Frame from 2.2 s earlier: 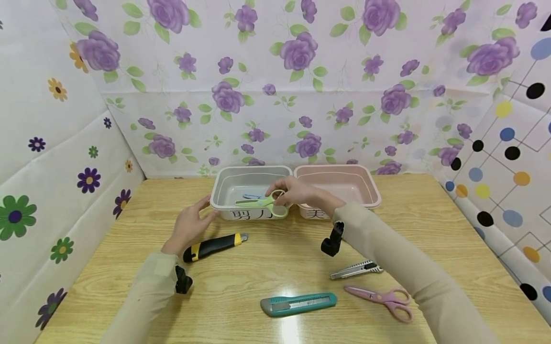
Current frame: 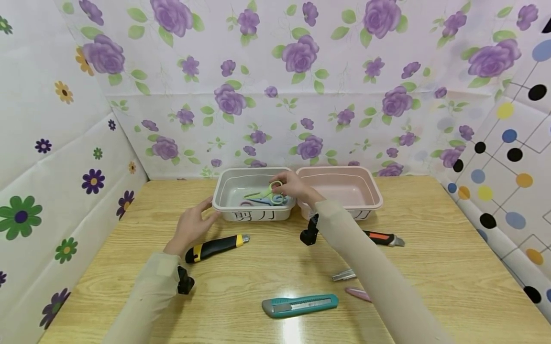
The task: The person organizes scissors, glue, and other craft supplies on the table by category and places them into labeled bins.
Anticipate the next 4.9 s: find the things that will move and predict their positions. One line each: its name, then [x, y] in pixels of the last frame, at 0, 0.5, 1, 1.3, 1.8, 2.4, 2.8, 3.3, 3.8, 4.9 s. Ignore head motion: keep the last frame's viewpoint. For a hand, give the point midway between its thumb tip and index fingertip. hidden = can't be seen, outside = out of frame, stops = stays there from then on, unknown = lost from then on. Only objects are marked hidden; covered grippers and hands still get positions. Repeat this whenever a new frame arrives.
right hand: [267, 185] [266, 187] [266, 189] [266, 187] [266, 184] [267, 179] [275, 181] [289, 188] [305, 199] [356, 249]

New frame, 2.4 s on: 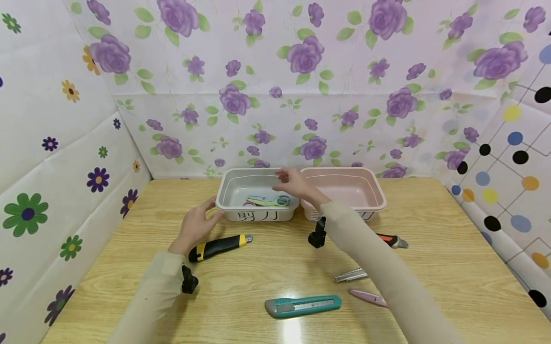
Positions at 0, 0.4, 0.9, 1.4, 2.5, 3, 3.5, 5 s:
pink scissors: [376, 300] [376, 300] [376, 300] [376, 300] [376, 300] [376, 300] [376, 300] [382, 276]
right hand: [271, 179] [278, 181] [293, 188] [309, 199] [360, 250] [382, 276] [391, 292] [384, 293]

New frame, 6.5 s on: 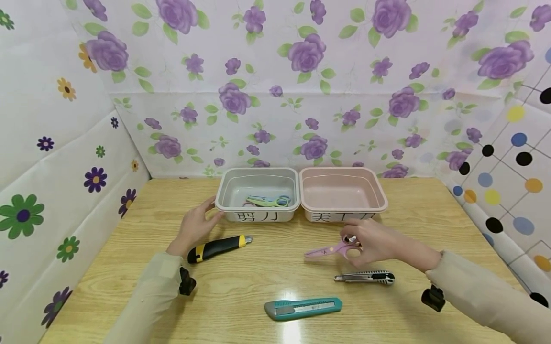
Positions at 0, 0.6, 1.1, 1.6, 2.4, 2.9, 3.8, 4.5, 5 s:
pink scissors: [337, 249] [322, 235] [313, 225] [308, 210] [291, 196] [286, 194] [279, 193] [274, 196] [255, 205]
right hand: [340, 246] [326, 234] [316, 224] [312, 210] [296, 196] [292, 194] [284, 193] [278, 194] [268, 189]

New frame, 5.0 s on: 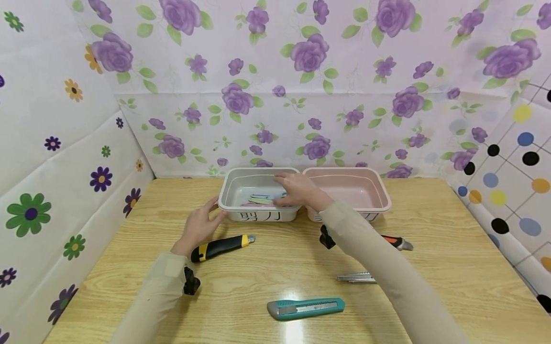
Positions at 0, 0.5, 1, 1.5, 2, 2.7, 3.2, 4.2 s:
right hand: [270, 189] [280, 190] [296, 210] [309, 229] [309, 257] [314, 292] [311, 300] [308, 296]

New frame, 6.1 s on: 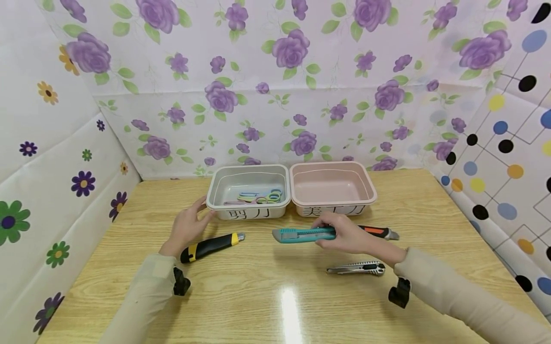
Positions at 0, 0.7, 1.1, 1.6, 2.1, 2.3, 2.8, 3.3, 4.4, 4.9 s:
teal utility knife: [305, 235] [314, 214] [323, 200] [330, 190] [331, 188] [331, 188] [329, 190] [328, 192] [326, 192] [330, 195]
right hand: [310, 234] [318, 214] [327, 202] [332, 192] [332, 190] [332, 189] [330, 192] [330, 193] [329, 191] [329, 186]

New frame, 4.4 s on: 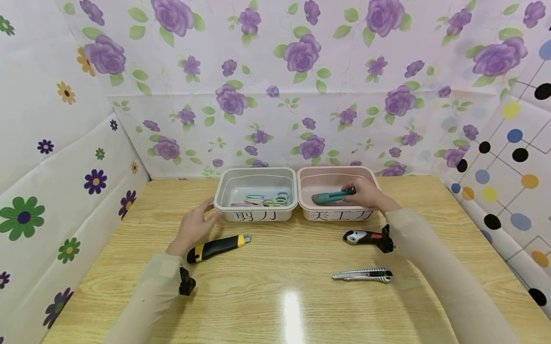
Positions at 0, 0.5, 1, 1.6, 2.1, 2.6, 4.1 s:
right hand: [336, 195] [337, 190] [345, 187] [362, 195] [370, 215] [372, 230] [367, 236]

